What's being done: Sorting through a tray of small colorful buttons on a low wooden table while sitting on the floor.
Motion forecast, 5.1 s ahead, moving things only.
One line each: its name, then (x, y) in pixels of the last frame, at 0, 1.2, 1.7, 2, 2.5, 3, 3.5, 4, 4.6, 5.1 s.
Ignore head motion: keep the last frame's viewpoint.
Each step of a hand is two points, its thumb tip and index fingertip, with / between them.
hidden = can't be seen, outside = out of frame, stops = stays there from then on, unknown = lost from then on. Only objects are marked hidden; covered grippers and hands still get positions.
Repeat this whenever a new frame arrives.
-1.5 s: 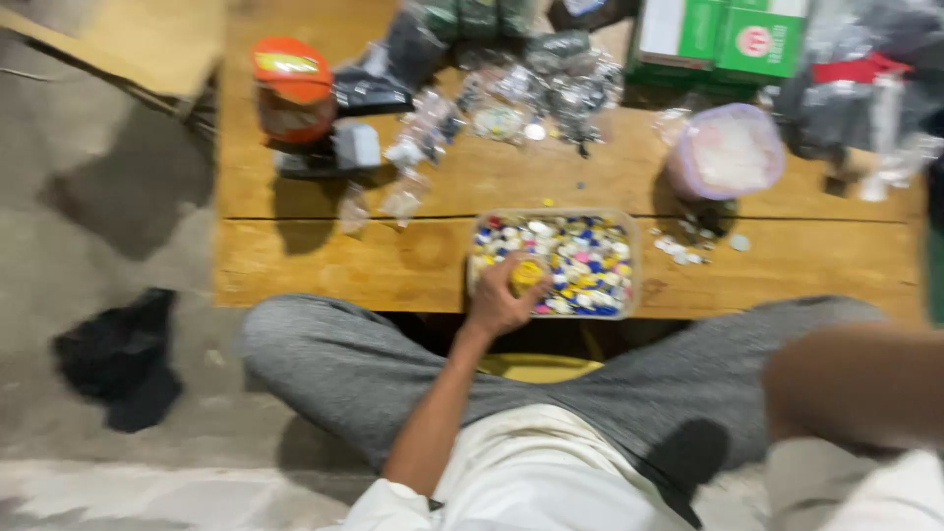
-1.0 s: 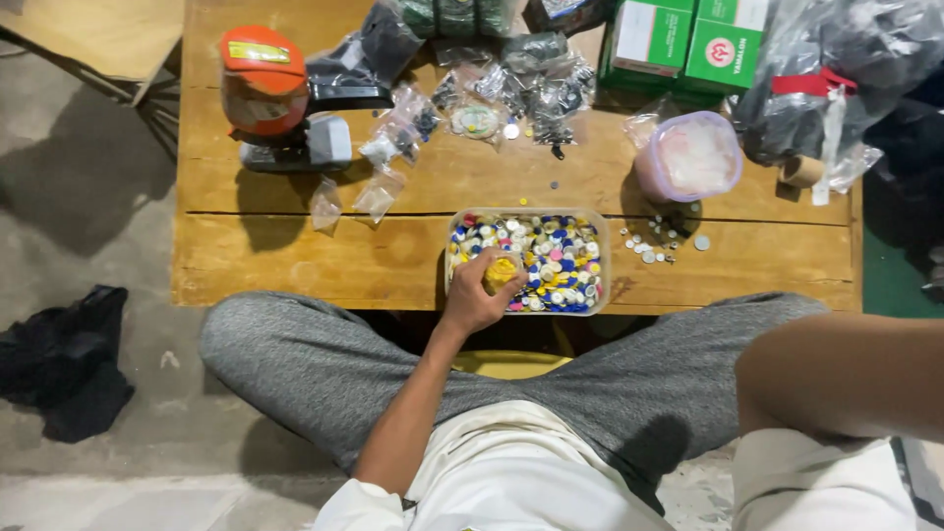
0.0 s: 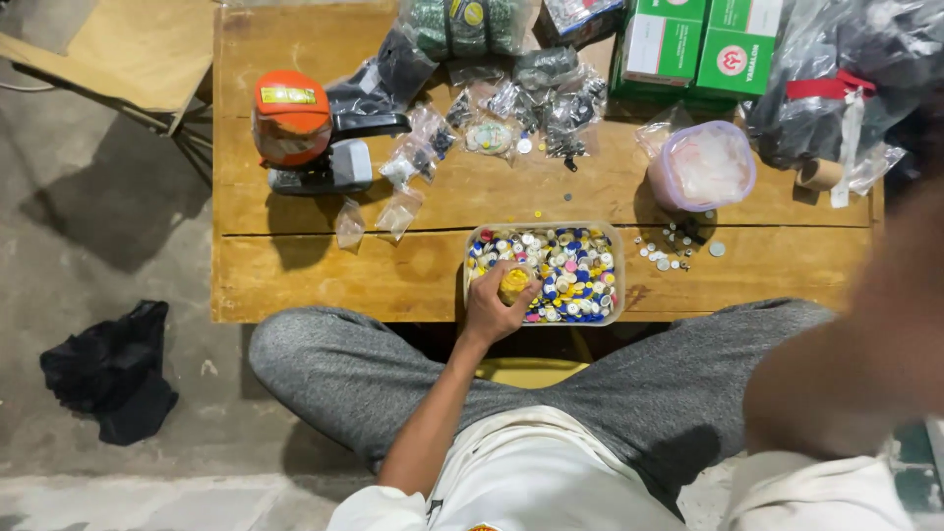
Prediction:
small clear bag of yellow buttons: (515, 282) (507, 280) (505, 277) (498, 270) (499, 268) (501, 271) (503, 273) (503, 273) (513, 271) (530, 282)
left hand: (539, 282)/(526, 274) (535, 279)/(517, 272) (530, 277)/(514, 272) (525, 271)/(510, 263) (526, 269)/(512, 262) (525, 269)/(509, 264) (527, 272)/(511, 266) (527, 272)/(510, 267) (531, 282)/(522, 261) (544, 296)/(541, 271)
right hand: outside/(884, 123) (555, 276)/(549, 265) (554, 272)/(550, 259) (573, 242)/(563, 235) (567, 266)/(563, 247) (554, 293)/(553, 279) (559, 286)/(558, 275) (550, 294)/(552, 285) (561, 269)/(559, 262) (553, 273)/(549, 268)

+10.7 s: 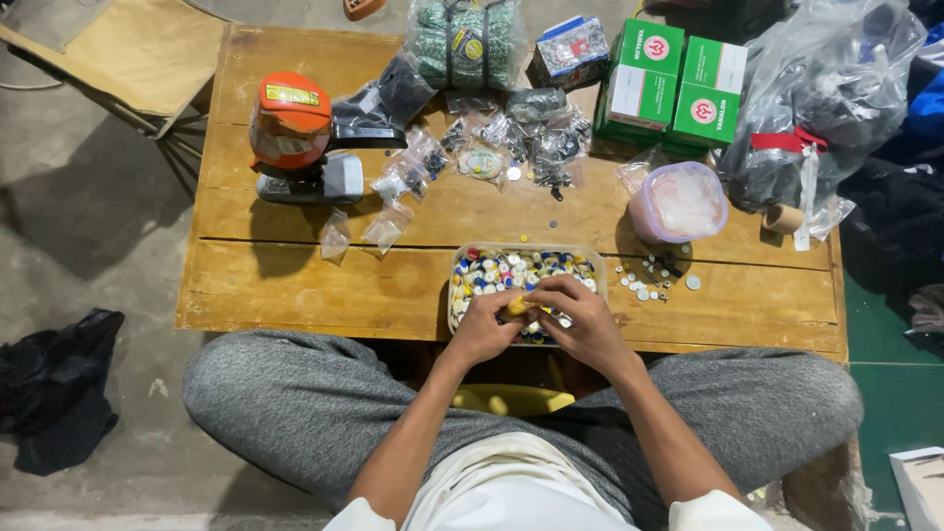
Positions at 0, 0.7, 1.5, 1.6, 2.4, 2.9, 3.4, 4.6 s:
small clear bag of yellow buttons: (518, 307) (521, 302) (513, 295) (514, 295) (501, 296) stops
left hand: (533, 318)/(543, 298) (530, 314)/(541, 296) (534, 303)/(530, 289) (535, 303)/(531, 287) (527, 301)/(515, 286) stops
right hand: (535, 309)/(525, 300) (533, 309)/(530, 303) (539, 322)/(531, 296) (536, 316)/(533, 299) (543, 297)/(537, 284) (558, 278)/(547, 268) (557, 291)/(550, 275) (546, 302)/(537, 279)

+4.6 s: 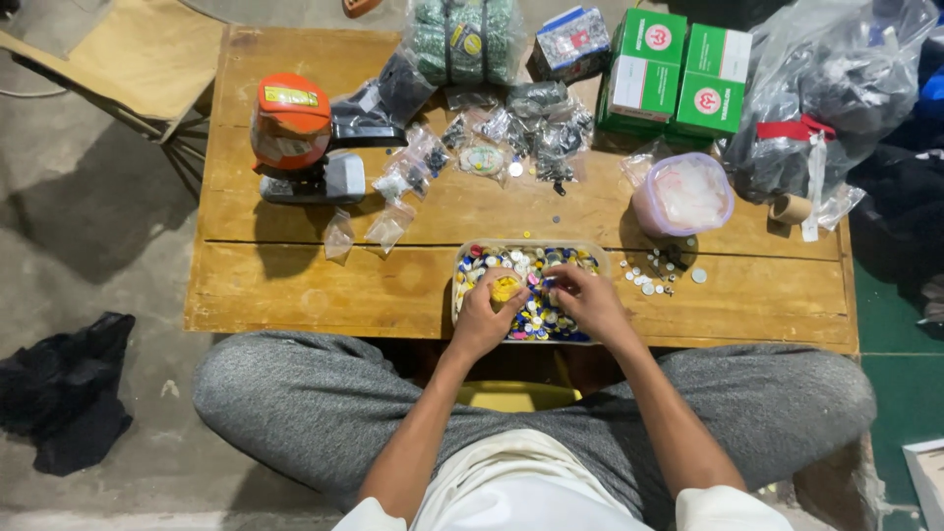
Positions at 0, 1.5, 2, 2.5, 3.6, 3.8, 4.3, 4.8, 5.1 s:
small clear bag of yellow buttons: (504, 289) (522, 306) (514, 292) (522, 293) (503, 276) stops
left hand: (526, 291)/(518, 279) (552, 317)/(536, 301) (536, 293)/(527, 288) (538, 308)/(529, 274) (520, 283)/(514, 271) (515, 283)/(510, 270) (522, 286)/(514, 276) stops
right hand: (551, 296)/(541, 273) (547, 293)/(534, 288) (544, 312)/(537, 282) (561, 286)/(551, 269) (540, 291)/(533, 280) (540, 287)/(536, 277) (537, 285)/(540, 282) (541, 282)/(545, 278) (557, 276)/(553, 265)

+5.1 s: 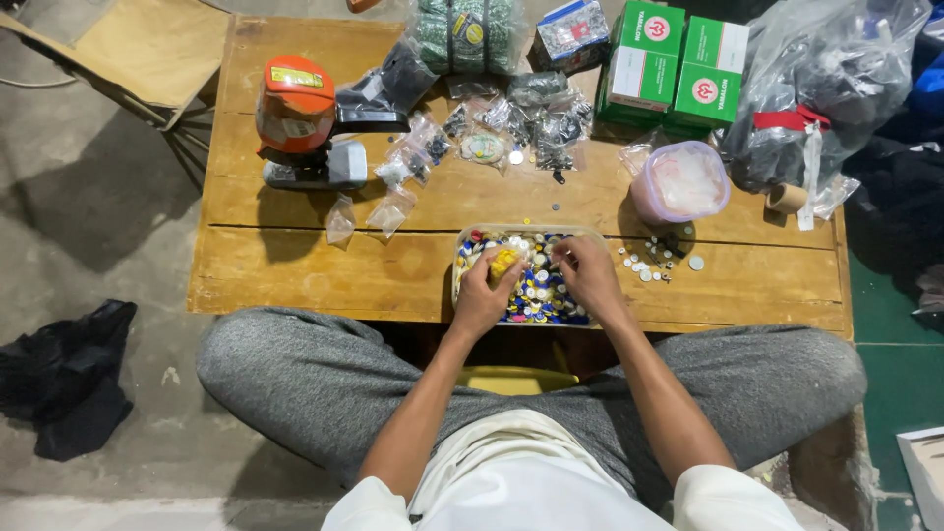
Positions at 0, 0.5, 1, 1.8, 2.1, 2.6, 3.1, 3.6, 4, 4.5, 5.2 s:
small clear bag of yellow buttons: (504, 261) (501, 263) (507, 262) (520, 286) (514, 277) (511, 275) (503, 273) (496, 266) stops
left hand: (523, 267)/(513, 254) (520, 264)/(511, 263) (527, 270)/(512, 262) (539, 291)/(533, 271) (537, 280)/(520, 273) (536, 283)/(514, 269) (528, 275)/(508, 261) (514, 270)/(500, 272) stops
right hand: (557, 259)/(554, 248) (547, 279)/(540, 271) (534, 292)/(533, 282) (542, 275)/(532, 268) (540, 296)/(539, 273) (544, 283)/(539, 270) (547, 271)/(539, 254) (565, 278)/(547, 250) (554, 282)/(546, 248) (555, 268)/(540, 249) (516, 304)/(521, 259)

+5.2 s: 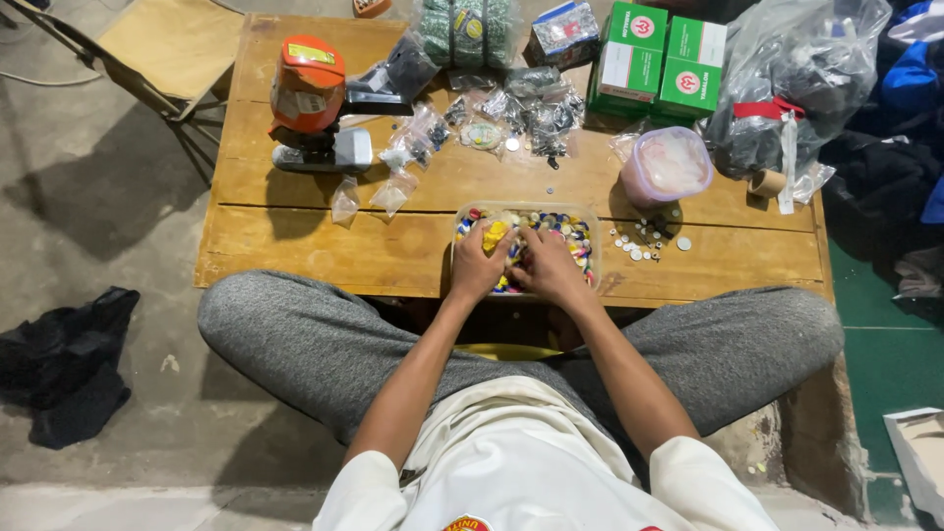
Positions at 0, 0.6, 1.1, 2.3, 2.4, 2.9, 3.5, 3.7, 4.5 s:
right hand: (513, 277)/(518, 233) (546, 245)/(528, 225) (537, 250)/(528, 224) (529, 240)/(528, 227) (530, 239)/(530, 227) (531, 236)/(531, 224) (533, 234)/(534, 222) (533, 232)/(534, 224) (547, 230)/(547, 218)

